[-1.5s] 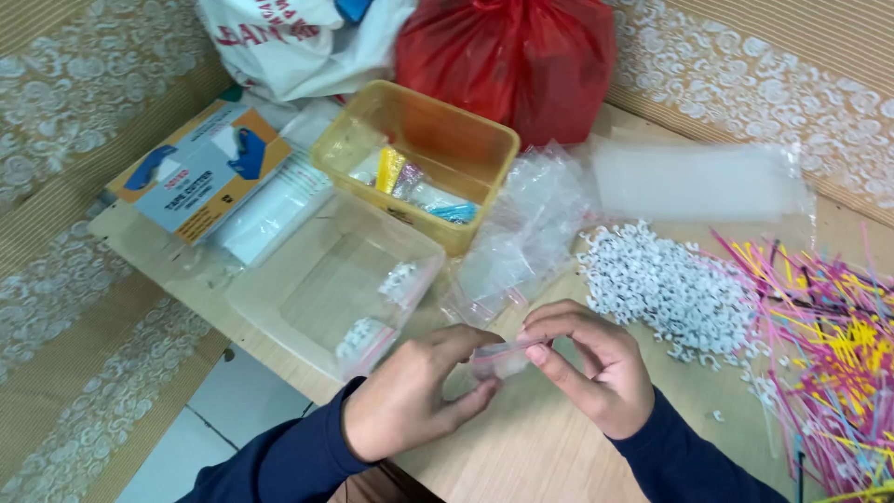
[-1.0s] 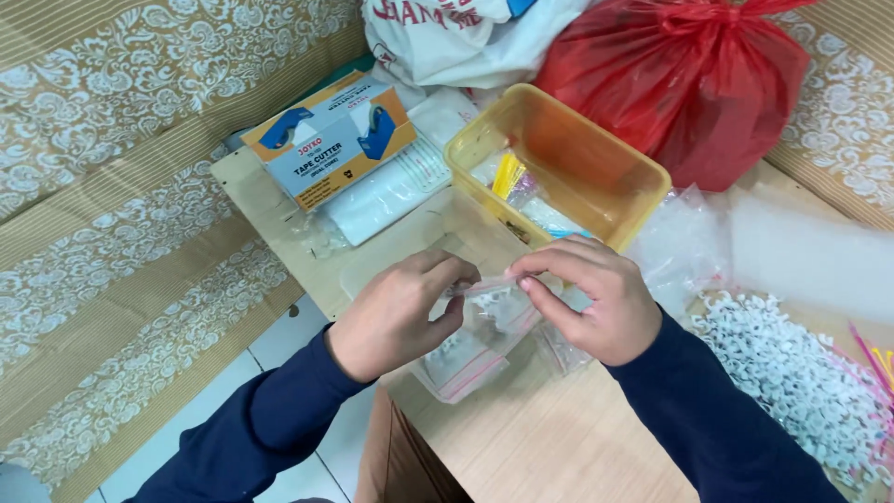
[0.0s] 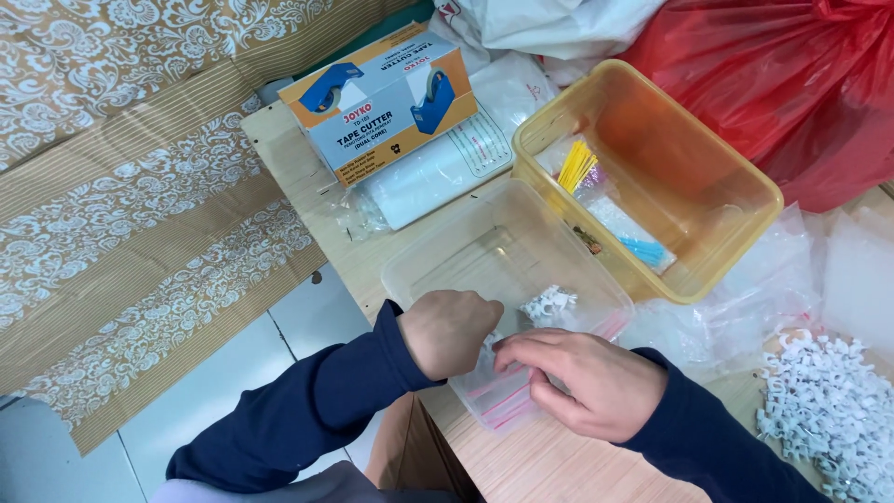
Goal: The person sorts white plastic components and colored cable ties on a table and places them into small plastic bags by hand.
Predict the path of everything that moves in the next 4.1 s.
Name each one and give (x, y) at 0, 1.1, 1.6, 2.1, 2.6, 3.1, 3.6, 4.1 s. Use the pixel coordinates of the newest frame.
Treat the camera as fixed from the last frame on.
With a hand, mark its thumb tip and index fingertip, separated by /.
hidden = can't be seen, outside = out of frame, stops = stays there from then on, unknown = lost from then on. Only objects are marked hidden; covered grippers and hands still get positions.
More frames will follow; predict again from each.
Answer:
small filled zip bag: (496, 380) (472, 367) stops
left hand: (468, 342)/(476, 334) outside/(650, 483) outside outside/(848, 489) outside outside outside outside
right hand: (542, 383)/(506, 373) outside/(696, 477) outside outside outside outside outside outside

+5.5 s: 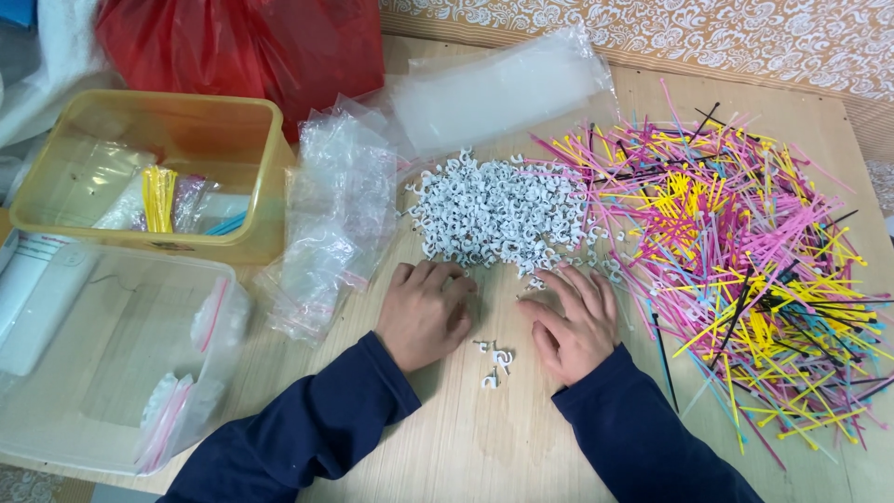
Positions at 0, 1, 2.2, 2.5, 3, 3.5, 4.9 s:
left hand: (465, 304)/(470, 288) (475, 301)/(475, 284) (463, 282)/(469, 260) (467, 288)/(472, 271) (467, 287)/(466, 281) (495, 336)/(497, 319) (476, 299)/(478, 288)
right hand: (537, 317)/(519, 304) (533, 315)/(516, 295) (519, 341)/(492, 329) (520, 320)/(518, 274) (520, 340)/(503, 328) (537, 300)/(544, 274) (524, 341)/(501, 323)

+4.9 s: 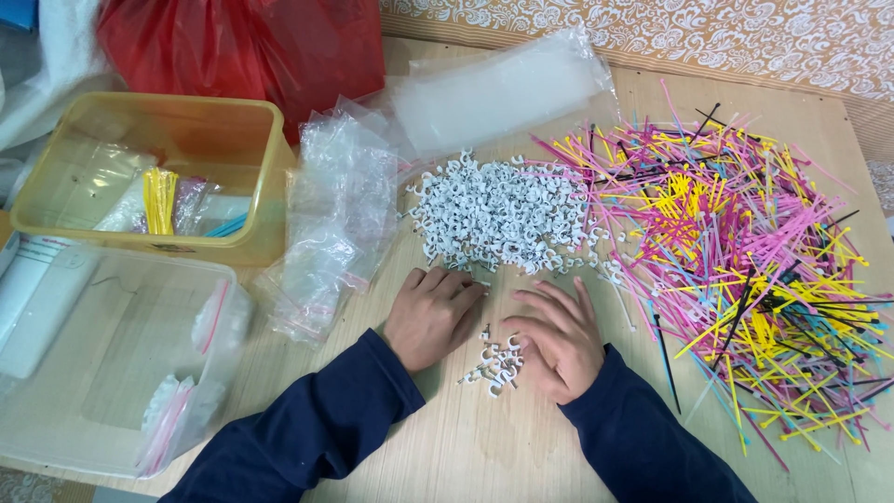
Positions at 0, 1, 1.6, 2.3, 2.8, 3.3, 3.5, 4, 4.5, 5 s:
small clear zip bag with pink seal: hidden hidden hidden hidden hidden hidden hidden hidden (310, 269) (393, 295)
left hand: (476, 300)/(479, 289) (469, 293)/(473, 278) (489, 335)/(495, 331) (472, 299)/(476, 283) (470, 300)/(474, 275) (371, 345)/(366, 307) (297, 360)/(284, 308) (310, 341)/(293, 293) (315, 342)/(296, 280) (390, 313)/(359, 246)
right hand: (525, 342)/(502, 324) (522, 322)/(514, 293) (524, 318)/(514, 292) (535, 313)/(533, 278) (523, 319)/(524, 283) (427, 357)/(417, 345) (346, 350)/(337, 330) (318, 307)/(323, 283) (346, 284)/(339, 270) (430, 300)/(432, 291)

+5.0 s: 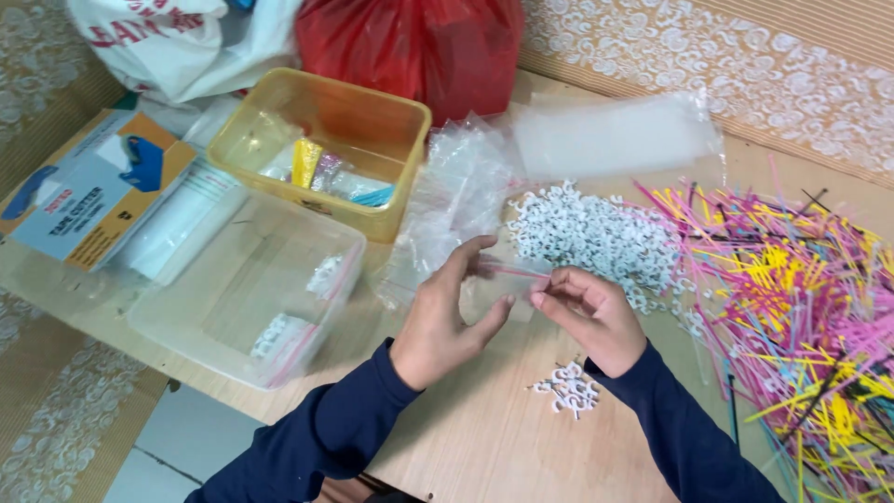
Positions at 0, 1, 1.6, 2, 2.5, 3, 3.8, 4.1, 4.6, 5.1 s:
small clear zip bag with pink seal: (506, 288) (559, 358) (562, 365) (563, 362) (545, 321) (540, 328) (553, 343) (537, 320) (549, 356) (549, 351)
left hand: (507, 301)/(492, 238) (572, 348)/(576, 343) (572, 357)/(589, 357) (575, 346)/(595, 342) (556, 291)/(579, 304) (563, 316)/(574, 320) (568, 343)/(586, 335) (535, 282)/(577, 304) (569, 333)/(584, 354) (564, 322)/(589, 340)
right hand: (533, 301)/(535, 294) (592, 362)/(601, 343) (603, 381)/(609, 354) (601, 396)/(598, 379) (602, 386)/(595, 347) (604, 372)/(598, 345) (615, 367)/(615, 340) (593, 395)/(581, 360) (620, 373)/(621, 350) (625, 361)/(622, 329)

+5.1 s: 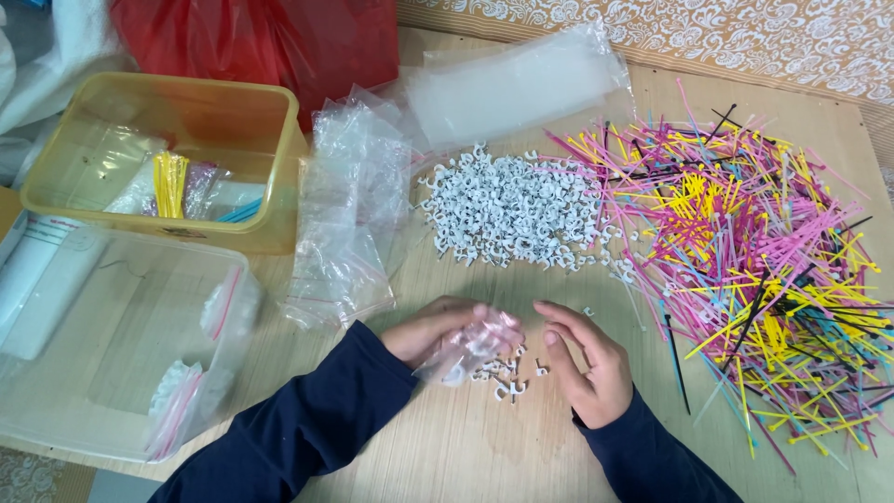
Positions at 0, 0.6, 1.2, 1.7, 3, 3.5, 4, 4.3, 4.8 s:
small clear zip bag with pink seal: (471, 347) (456, 321) (474, 363) (460, 327) (479, 367) (471, 336) (455, 307) (453, 306) (468, 329)
small batch of white cable clips: (501, 374) (501, 374) (462, 372) (465, 349) (468, 380) (473, 351) (461, 329) (459, 328) (463, 349)
left hand: (480, 314)/(512, 325) (452, 266)/(497, 286) (498, 340)/(512, 348) (455, 280)/(481, 293) (498, 345)/(506, 360) (464, 299)/(508, 311) (433, 261)/(483, 265) (431, 258)/(480, 262) (460, 290)/(505, 300)
right hand: (548, 341)/(541, 308) (516, 362)/(508, 349) (543, 370)/(521, 349) (522, 353)/(511, 307) (530, 361)/(528, 339) (546, 359)/(533, 328) (499, 414)/(468, 377) (515, 407)/(487, 378) (539, 362)/(529, 341)

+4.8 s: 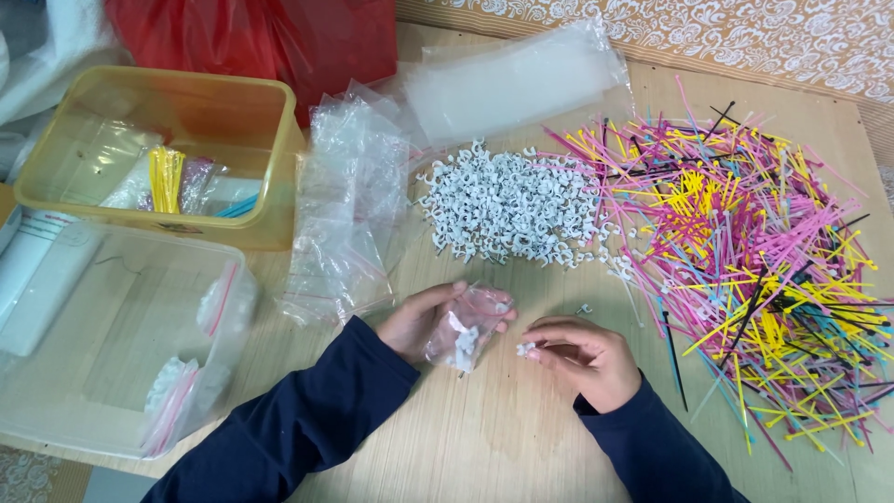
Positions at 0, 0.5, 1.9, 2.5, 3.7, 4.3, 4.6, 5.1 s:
small clear zip bag with pink seal: (467, 327) (477, 367) (487, 368) (492, 370) (518, 328) (521, 335) (518, 342) (524, 328)
small batch of white cable clips: (465, 348) (468, 377) (475, 381) (487, 387) (512, 346) (515, 352) (514, 358) (518, 345)
left hand: (459, 287)/(504, 298) (499, 351)/(512, 359) (495, 339)/(528, 347) (494, 336)/(518, 356) (503, 351)/(506, 335) (503, 344)/(502, 341) (504, 354)/(512, 331) (509, 372)/(512, 325)
right hand: (537, 360)/(528, 339) (524, 369)/(523, 341) (570, 356)/(571, 344) (548, 370)/(548, 341) (518, 363)/(521, 327) (528, 364)/(527, 326) (527, 355)/(522, 341) (542, 342)/(539, 322)

